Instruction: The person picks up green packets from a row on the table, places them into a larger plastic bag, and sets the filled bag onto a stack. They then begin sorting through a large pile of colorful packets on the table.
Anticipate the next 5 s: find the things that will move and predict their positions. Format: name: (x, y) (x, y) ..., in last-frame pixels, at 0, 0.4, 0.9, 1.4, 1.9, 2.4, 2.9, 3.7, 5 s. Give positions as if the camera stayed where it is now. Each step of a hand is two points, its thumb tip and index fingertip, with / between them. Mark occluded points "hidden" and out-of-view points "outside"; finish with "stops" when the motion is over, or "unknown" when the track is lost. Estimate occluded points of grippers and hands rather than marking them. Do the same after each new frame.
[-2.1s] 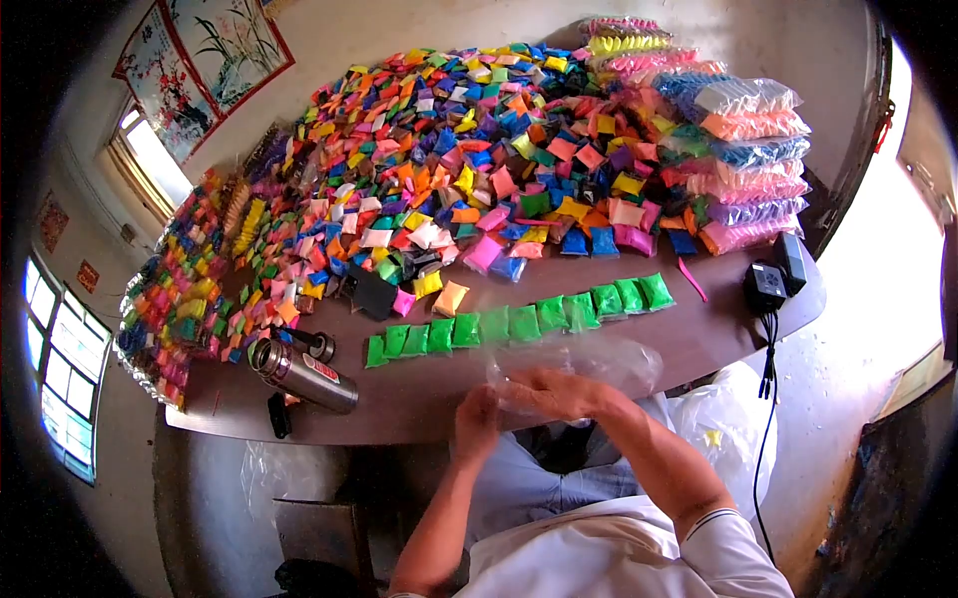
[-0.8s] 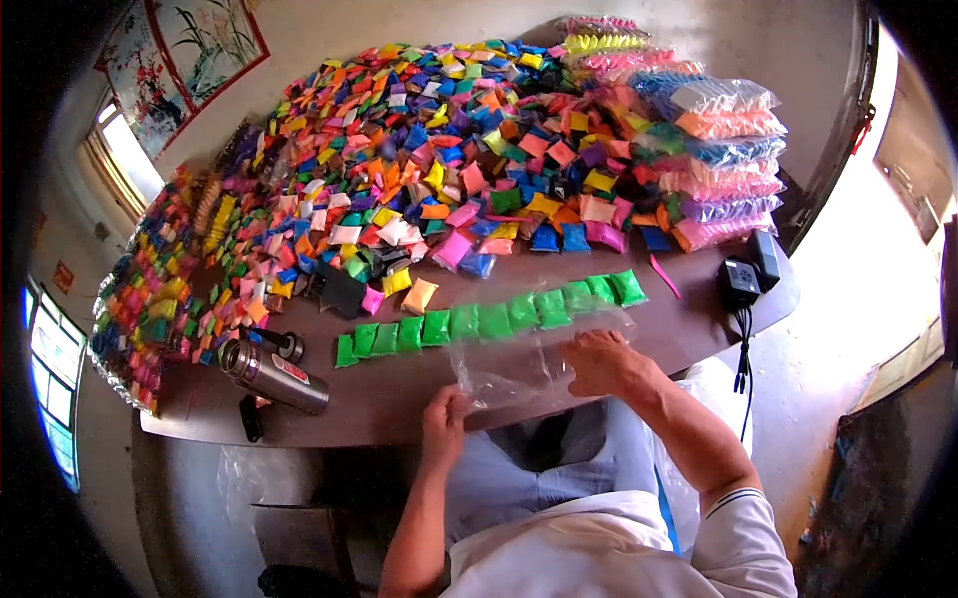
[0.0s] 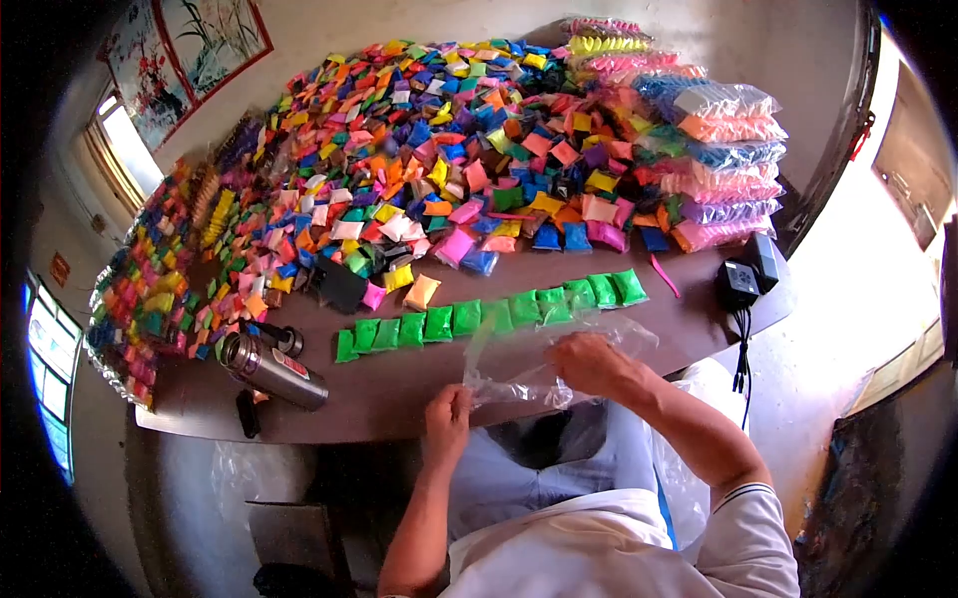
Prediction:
clear plastic bag: (546, 356) (553, 357) (558, 380) (559, 364) (562, 364) (544, 377) (548, 371) stops
pair of green packets: (617, 289) (617, 289) (617, 289) (617, 289) (617, 289) (617, 289) (617, 289) (616, 288) (696, 343)
right hand: (564, 373)/(561, 364) (534, 385)/(536, 378) (496, 404)/(482, 399) (587, 375)/(586, 358) (576, 380)/(564, 359) (491, 396)/(487, 397) (504, 396)/(509, 395) (637, 307)/(628, 271) (708, 356)/(705, 316)

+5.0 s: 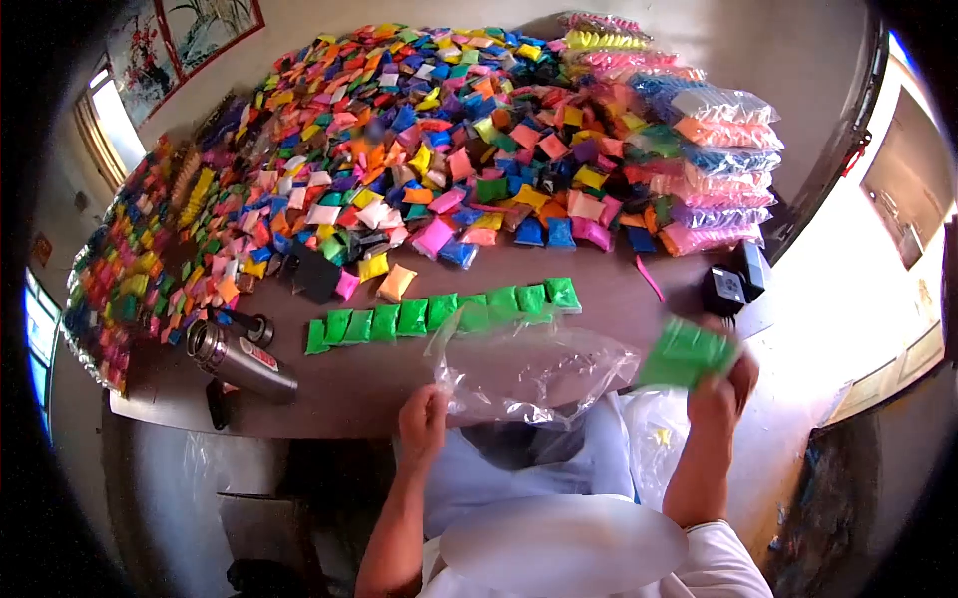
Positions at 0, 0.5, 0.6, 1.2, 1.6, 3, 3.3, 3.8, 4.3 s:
pair of green packets: (689, 354) (507, 368) (490, 378) (465, 394) stops
pair of green packets: (546, 299) (546, 299) (546, 299) (546, 299) (546, 299) (546, 299) (548, 298) (526, 301) (598, 248)
right hand: (700, 368)/(698, 325) (522, 376)/(529, 352) (501, 381)/(509, 362) (471, 412)/(481, 389) (462, 410)/(464, 387) (600, 282)/(594, 266) (573, 308)/(557, 276) (540, 308)/(527, 278) (603, 261)/(600, 250)

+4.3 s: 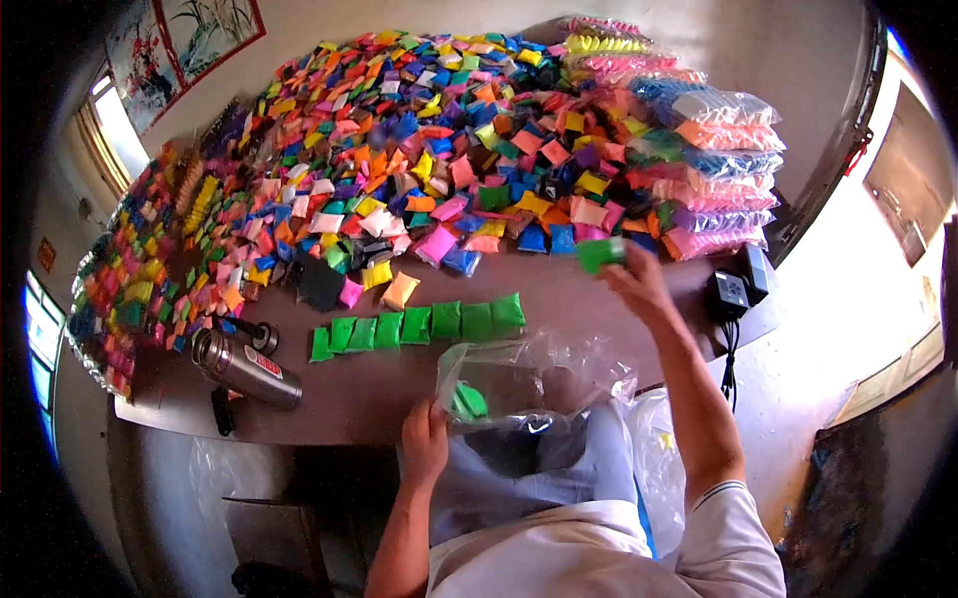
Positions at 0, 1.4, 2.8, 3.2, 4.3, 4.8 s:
pair of green packets: (600, 254) (488, 395) hidden hidden hidden hidden
pair of green packets: (493, 317) (493, 317) (487, 320) (480, 311) (547, 425) (507, 376)
right hand: (605, 268)/(602, 256) (493, 408)/(508, 395) (513, 331)/(492, 303) (493, 318)/(480, 287) (571, 447)/(532, 387) (511, 374)/(531, 377)

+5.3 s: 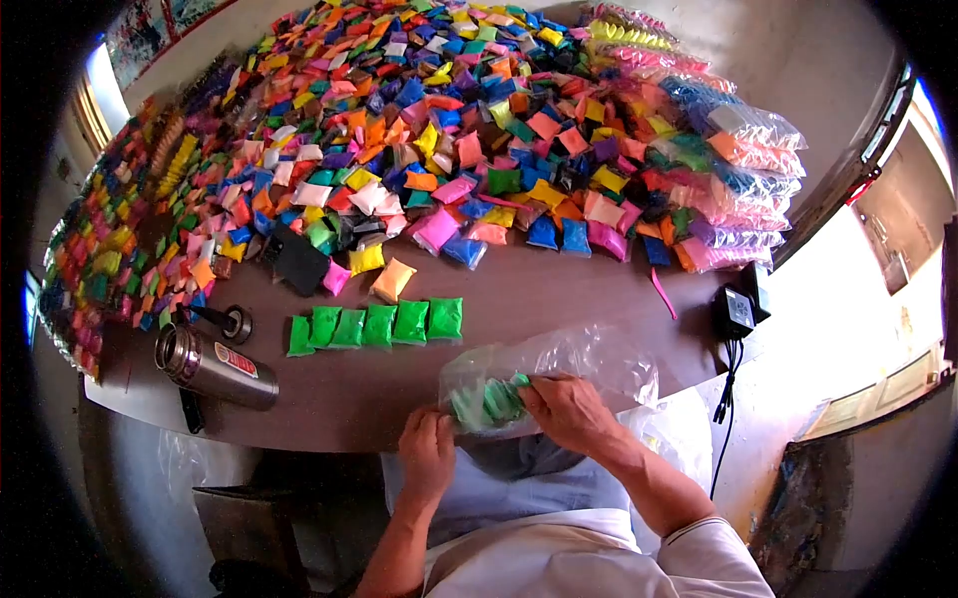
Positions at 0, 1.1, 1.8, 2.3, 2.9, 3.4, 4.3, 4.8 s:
clear plastic bag: (546, 380) (530, 390) (517, 380) (508, 379) (540, 370) stops
pair of green packets: (512, 393) (521, 398) (515, 392) (518, 385) (549, 368) hidden hidden hidden
pair of green packets: (428, 320) (428, 320) (422, 315) (414, 320) (587, 428) (547, 373) (540, 373) (545, 363)
right hand: (528, 393)/(538, 392) (454, 324)/(456, 302) (444, 324)/(436, 288) (420, 339)/(409, 302) (598, 464)/(559, 394) (545, 392)/(553, 375) (544, 384)/(548, 364) (554, 367)/(555, 344)

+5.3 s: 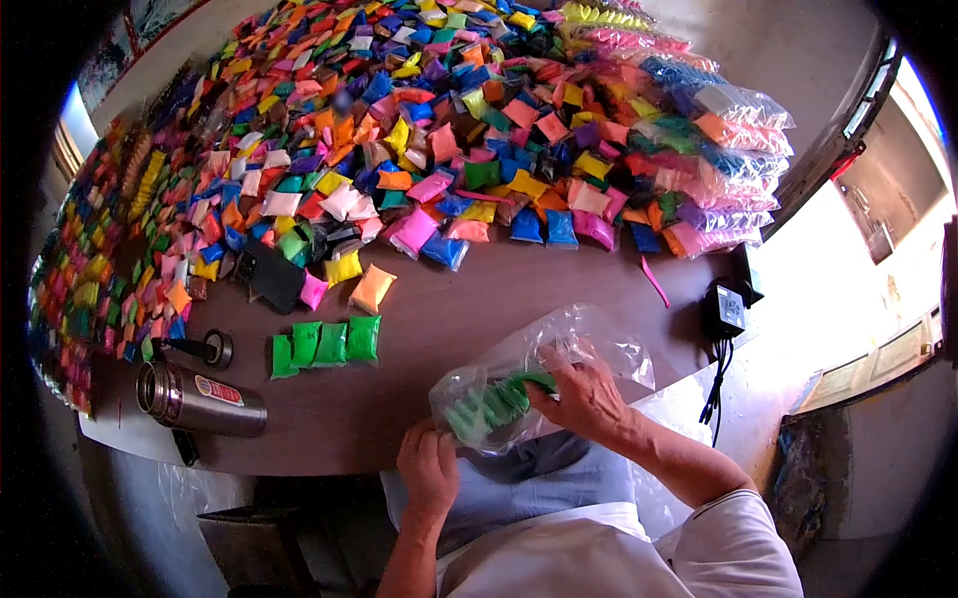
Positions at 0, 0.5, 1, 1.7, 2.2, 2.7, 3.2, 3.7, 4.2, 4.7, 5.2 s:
clear plastic bag: (539, 380) (542, 383) (542, 385) (518, 403) (495, 390) (495, 398) (488, 397) (530, 380) (538, 378) (529, 370) (537, 374)
pair of green packets: (347, 341) (347, 341) (347, 341) (347, 341) (345, 345) (344, 346) (325, 350) (329, 248) (567, 408) (550, 365) (541, 362)
right hand: (535, 388)/(541, 354) (544, 412)/(538, 349) (538, 408)/(546, 376) (424, 372)/(415, 360) (352, 342)/(344, 326) (380, 355)/(357, 321) (346, 368)/(317, 320) (344, 295)/(321, 227) (568, 450)/(556, 393) (556, 400)/(556, 343) (560, 367)/(560, 332)

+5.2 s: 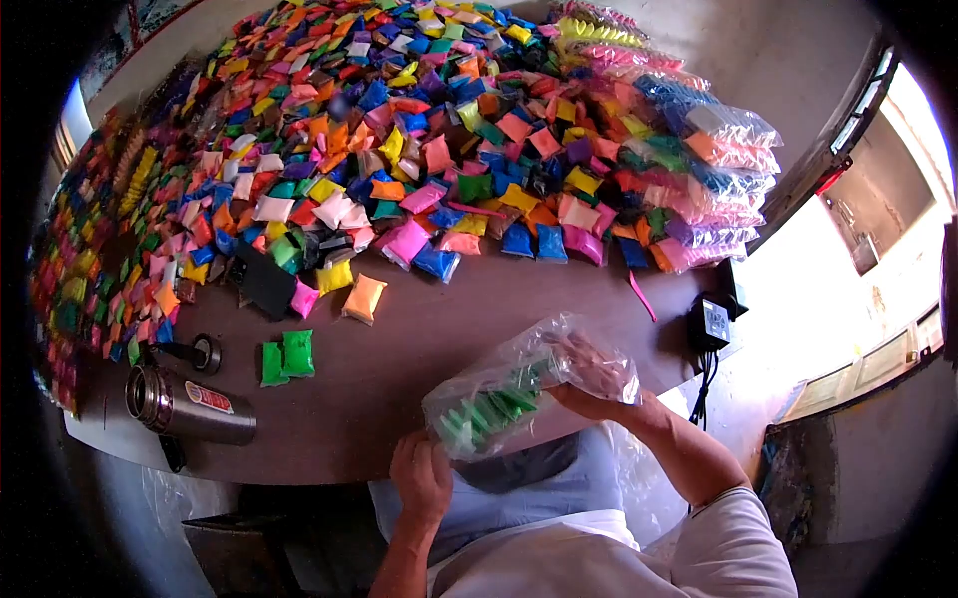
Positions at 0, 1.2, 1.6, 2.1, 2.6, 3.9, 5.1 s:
clear plastic bag: (528, 386) (522, 393) (492, 404) (472, 418) (481, 414) (523, 384) (522, 383)
pair of green packets: (286, 357) (286, 357) (286, 357) (286, 360) (279, 360) (637, 249) (560, 344)
right hand: (551, 379)/(551, 344) (574, 495)/(533, 482) (306, 358)/(303, 347) (297, 359)/(293, 348) (287, 370)/(271, 336) (669, 234)/(627, 225) (570, 357)/(576, 321)

